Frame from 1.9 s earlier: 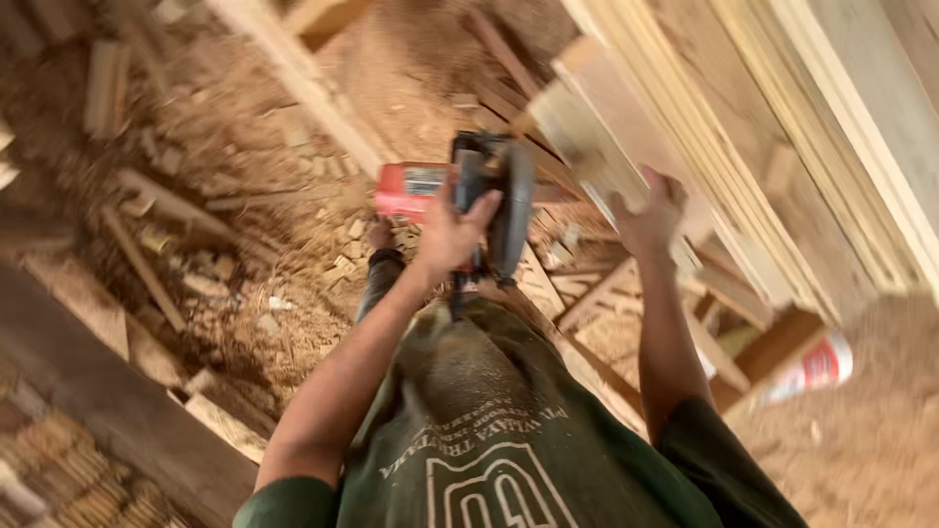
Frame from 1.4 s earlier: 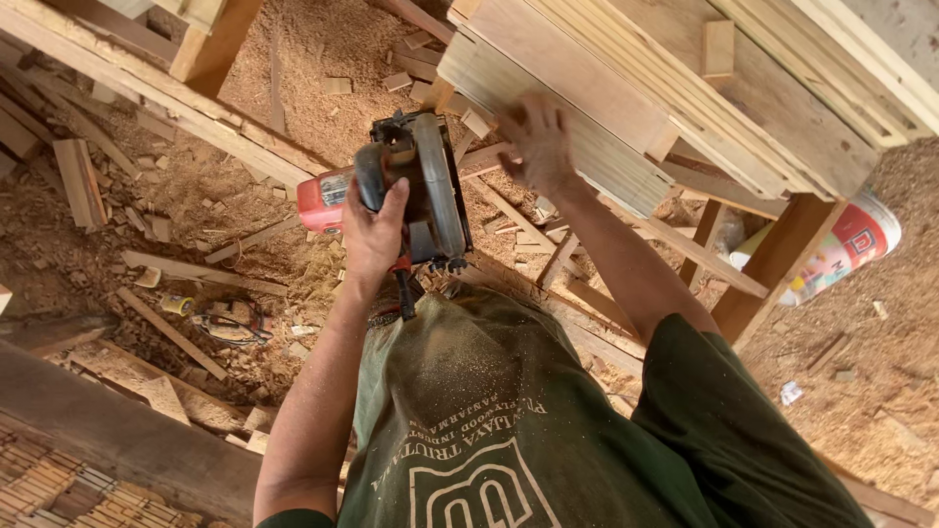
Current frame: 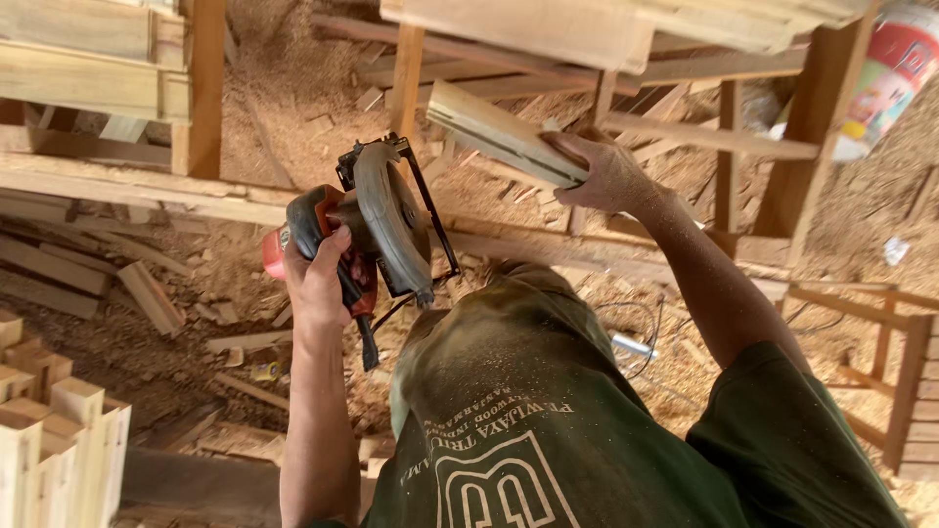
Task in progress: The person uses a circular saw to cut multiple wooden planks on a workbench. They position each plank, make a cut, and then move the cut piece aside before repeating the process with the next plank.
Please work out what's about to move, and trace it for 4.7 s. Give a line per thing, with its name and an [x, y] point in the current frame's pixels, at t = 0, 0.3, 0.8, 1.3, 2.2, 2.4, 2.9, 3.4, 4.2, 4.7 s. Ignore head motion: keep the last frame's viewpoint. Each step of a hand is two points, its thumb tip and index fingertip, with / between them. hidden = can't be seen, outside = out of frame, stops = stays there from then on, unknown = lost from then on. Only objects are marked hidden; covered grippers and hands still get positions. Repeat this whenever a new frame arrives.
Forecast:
red and black circular saw: [359, 227] [348, 277] [378, 274] [416, 253] [420, 243] [419, 242] [420, 233] [423, 221] [426, 199] [424, 178]
pale wooden plank: [550, 158] [550, 211] [565, 198] [571, 196] [573, 197] stops
left hand: [342, 234]/[335, 203] [337, 283]/[330, 256] [367, 282]/[364, 268] [375, 241]/[405, 242] [383, 227]/[410, 222] [382, 224]/[407, 222] [381, 214]/[404, 217] [382, 197]/[407, 207] [387, 168]/[410, 180] [380, 140]/[400, 166]
right hand: [559, 198]/[542, 140] [550, 225]/[537, 192] [484, 218]/[486, 171] [477, 228]/[483, 172] stops

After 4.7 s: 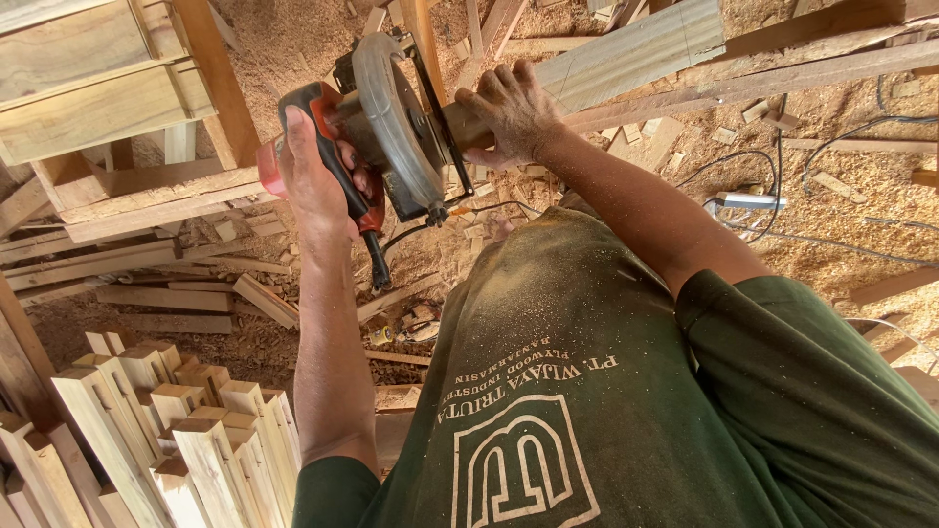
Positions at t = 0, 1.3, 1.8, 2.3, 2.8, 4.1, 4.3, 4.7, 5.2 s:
red and black circular saw: [361, 132] [374, 204] [381, 184] [375, 177] [373, 172] [369, 149] [369, 145] [369, 137] [365, 128]
pale wooden plank: [572, 81] [554, 68] [560, 65] [560, 68] [563, 68] stops
left hand: [286, 112]/[333, 128] [314, 204]/[355, 183] [327, 181]/[364, 174] [324, 177]/[361, 188] [325, 172]/[361, 180] [315, 146]/[354, 150] [315, 141]/[354, 152] [314, 134]/[353, 148] [311, 124]/[351, 138]
right hand: [471, 158]/[462, 92] [468, 131]/[462, 60] [464, 131]/[453, 64] [465, 130]/[453, 64] [465, 131]/[453, 64] [469, 132]/[456, 70] stops

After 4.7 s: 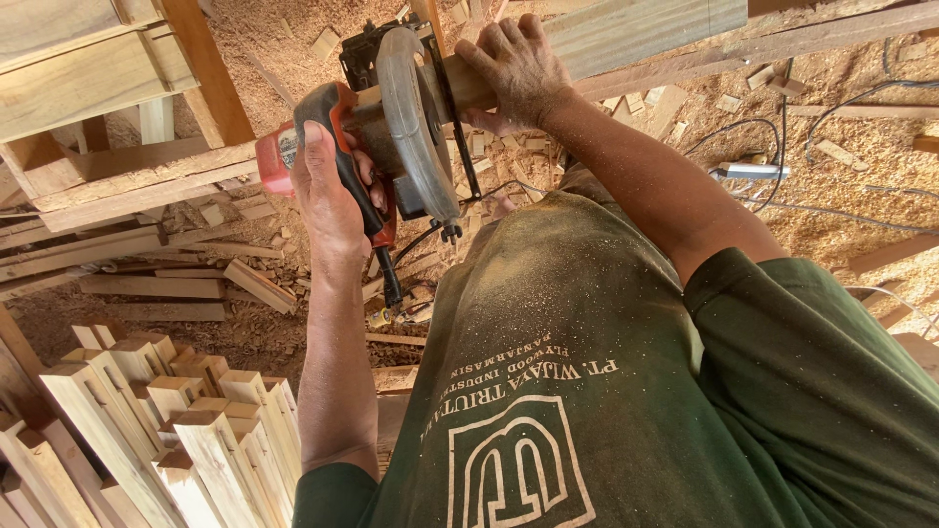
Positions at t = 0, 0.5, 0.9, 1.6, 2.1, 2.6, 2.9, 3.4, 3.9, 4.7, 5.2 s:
red and black circular saw: [365, 131] [361, 120] [358, 109] [350, 83] [324, 52] [380, 176] [383, 165] [378, 152] [367, 125] [330, 73] [325, 245]
left hand: [305, 130]/[349, 141] [300, 119]/[345, 131] [293, 105]/[341, 110] [279, 71]/[327, 93] [239, 26]/[304, 59] [321, 175]/[366, 175] [324, 171]/[369, 176] [317, 153]/[360, 136] [300, 117]/[349, 110] [241, 43]/[305, 68] [261, 251]/[302, 219]
right hand: [471, 116]/[458, 44] [470, 118]/[460, 44] [471, 118]/[461, 44] [471, 119]/[459, 46] [472, 114]/[462, 47] [471, 114]/[464, 38] [474, 116]/[463, 38] [473, 118]/[460, 38] [474, 120]/[462, 42] [473, 121]/[467, 35] [487, 116]/[478, 34]

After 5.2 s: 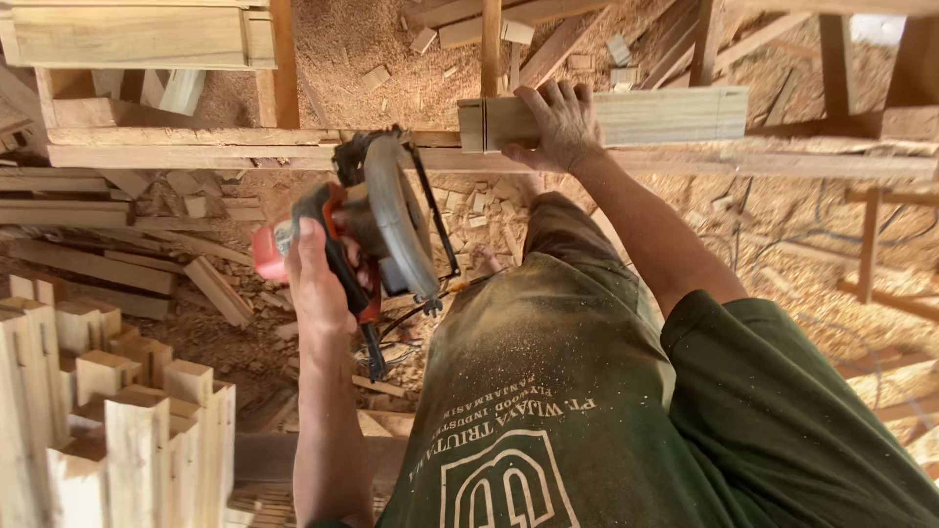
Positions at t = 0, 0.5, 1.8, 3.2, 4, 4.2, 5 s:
red and black circular saw: [355, 227] [333, 274] [359, 260] [450, 176] [447, 167] [448, 163] [434, 145]
pale wooden plank: [605, 117] [581, 116] [589, 110] hidden hidden [602, 121] [605, 119]
left hand: [299, 216]/[337, 199] [278, 290]/[287, 271] [315, 261]/[339, 231] [408, 175]/[433, 182] [405, 166]/[430, 177] [406, 161]/[431, 166] [389, 139]/[411, 149]
right hand: [507, 158]/[516, 89] [455, 116]/[476, 51] [552, 141]/[568, 117] unknown

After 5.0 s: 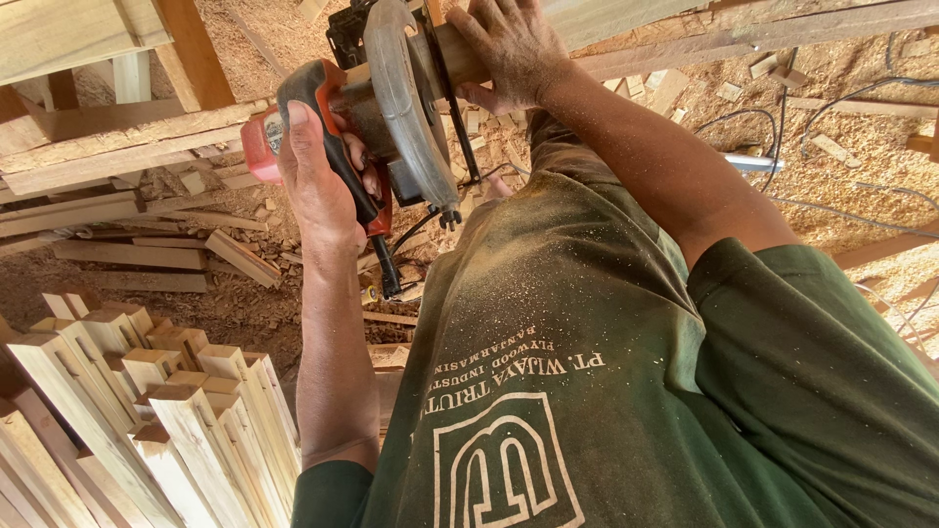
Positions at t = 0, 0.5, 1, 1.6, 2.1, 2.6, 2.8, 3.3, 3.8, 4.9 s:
red and black circular saw: [357, 106] [346, 88] [337, 63] [345, 98] [381, 150] [367, 115] [353, 94] [336, 30] [360, 112] [348, 88]
pale wooden plank: [572, 19] [568, 17] [572, 15] [578, 14] [586, 11] [586, 9] stops
left hand: [293, 114]/[335, 115] [278, 91]/[324, 74] [261, 61]/[318, 56] [265, 106]/[325, 116] [323, 148]/[356, 117] [299, 118]/[339, 89] [286, 93]/[324, 69] [243, 6]/[308, 43] [283, 114]/[329, 88] [273, 80]/[319, 68]

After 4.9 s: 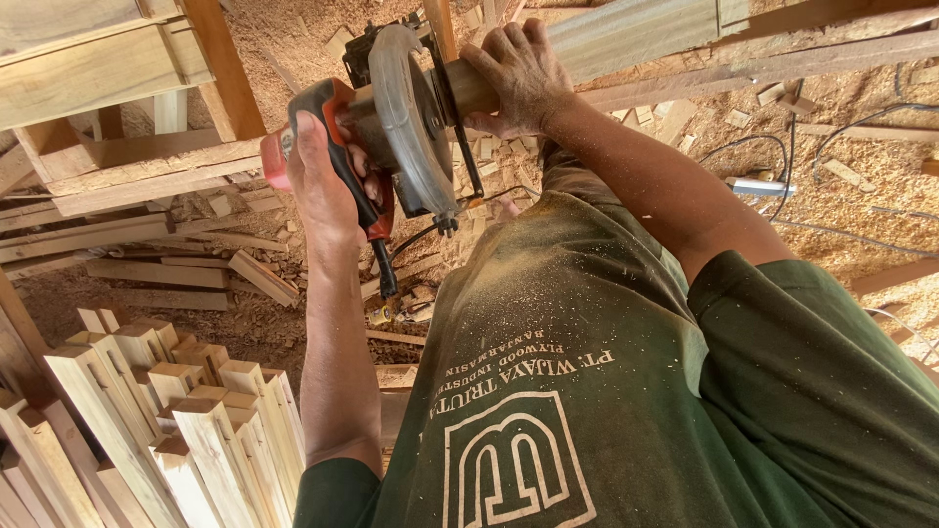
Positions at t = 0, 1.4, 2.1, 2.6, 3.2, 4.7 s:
red and black circular saw: [362, 125] [321, 212] [377, 199] [389, 199] [389, 189] [387, 174]
pale wooden plank: [584, 45] [570, 50] [569, 60] [575, 54] stops
left hand: [297, 119]/[338, 107] [249, 241]/[291, 200] [324, 202]/[366, 189] [336, 206]/[377, 205] [337, 199]/[380, 198] [334, 181]/[371, 163]
right hand: [474, 126]/[463, 50] [523, 69]/[528, 39] [476, 126]/[458, 55] [483, 144]/[465, 71] [474, 126]/[465, 51] [474, 129]/[467, 57]

